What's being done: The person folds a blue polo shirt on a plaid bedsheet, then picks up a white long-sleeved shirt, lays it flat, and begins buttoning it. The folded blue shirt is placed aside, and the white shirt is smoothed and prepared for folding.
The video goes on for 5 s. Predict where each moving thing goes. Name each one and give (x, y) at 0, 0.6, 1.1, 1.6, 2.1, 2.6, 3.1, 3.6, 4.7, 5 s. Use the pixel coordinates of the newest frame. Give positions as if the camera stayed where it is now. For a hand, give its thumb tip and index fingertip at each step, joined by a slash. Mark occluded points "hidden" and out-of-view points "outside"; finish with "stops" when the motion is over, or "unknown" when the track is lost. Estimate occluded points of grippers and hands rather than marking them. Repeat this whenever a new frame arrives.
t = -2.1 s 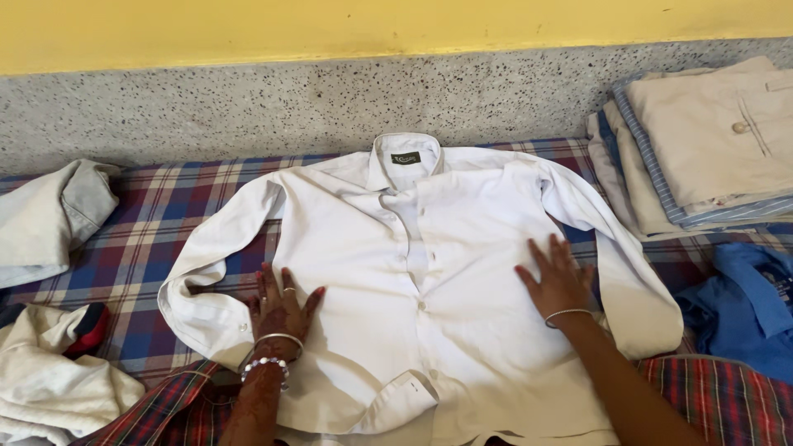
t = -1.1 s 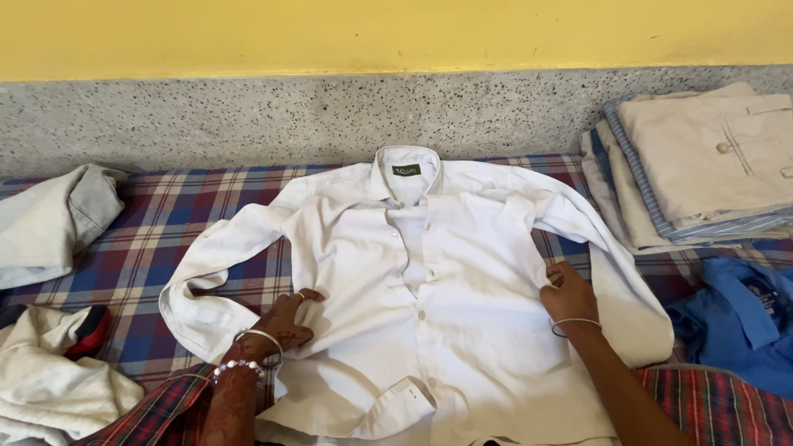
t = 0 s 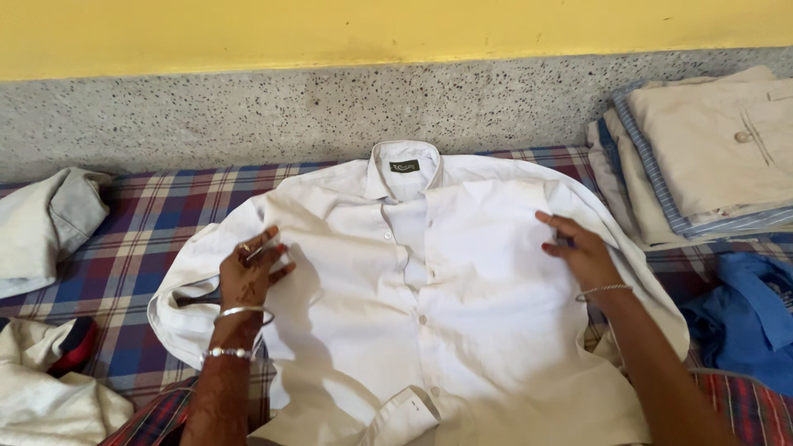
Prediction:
white long-sleeved shirt: (421, 301) (417, 281) stops
left hand: (275, 251)/(271, 239) (328, 241)/(312, 203) (364, 318)/(362, 301) (403, 385)/(393, 371) (420, 366)/(413, 354) (433, 375)/(406, 356) (437, 378)/(415, 377) (423, 336)/(403, 316) (458, 382)/(417, 290) (459, 381)/(418, 289)
right hand: (542, 252)/(537, 216) (526, 236)/(530, 179) (514, 306)/(508, 258) (516, 323)/(500, 311) (511, 322)/(496, 315) (511, 324)/(497, 317) (503, 316)/(506, 282) (514, 308)/(530, 263) (488, 301)/(495, 263) (520, 282)/(548, 253)

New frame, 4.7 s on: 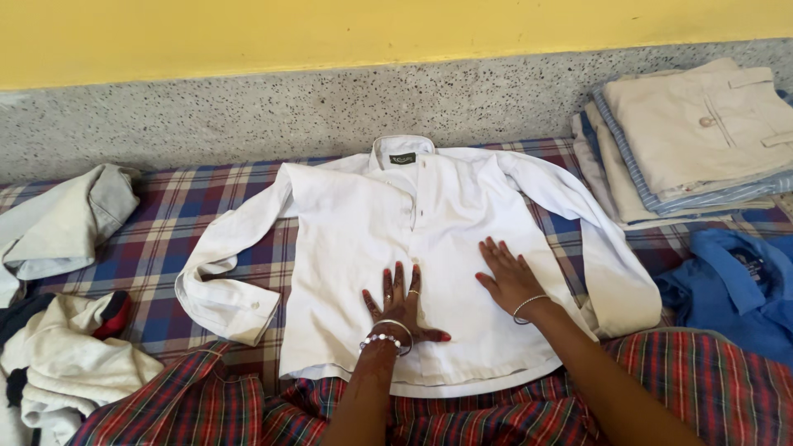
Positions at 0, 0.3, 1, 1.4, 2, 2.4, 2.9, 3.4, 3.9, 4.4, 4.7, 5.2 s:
left hand: (449, 345)/(413, 265) (450, 344)/(414, 264) (448, 344)/(414, 265) (449, 352)/(414, 264) (411, 280)/(401, 263) (414, 264)/(409, 267) (411, 272)/(412, 269) (413, 274)/(415, 271) (414, 272)/(413, 273) (413, 271)/(413, 267) (411, 295)/(402, 278) (410, 310)/(403, 304)
right hand: (478, 276)/(485, 243) (508, 259)/(534, 233) (470, 274)/(479, 244) (443, 273)/(433, 258) (426, 271)/(421, 263) (422, 271)/(422, 267) (424, 271)/(424, 268) (425, 267)/(426, 266) (428, 271)/(421, 266) (427, 276)/(414, 262) (430, 287)/(413, 251) (456, 297)/(450, 287)

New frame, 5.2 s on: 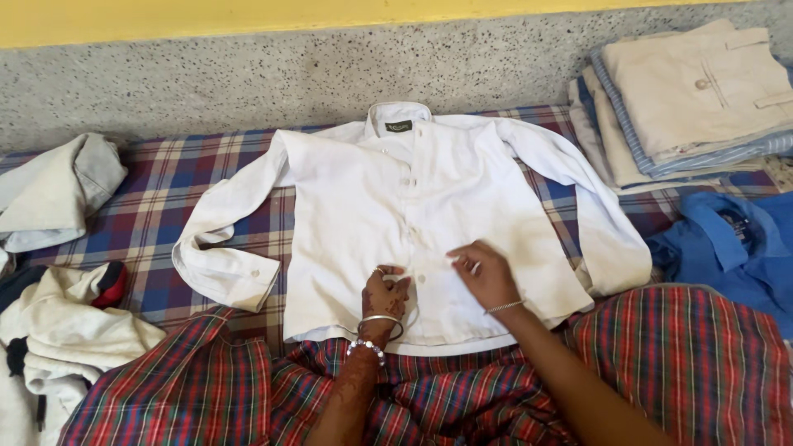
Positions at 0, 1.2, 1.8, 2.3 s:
left hand: (409, 279)/(401, 273) (415, 285)/(414, 287) stops
right hand: (455, 265)/(449, 255) (424, 289)/(428, 286) stops

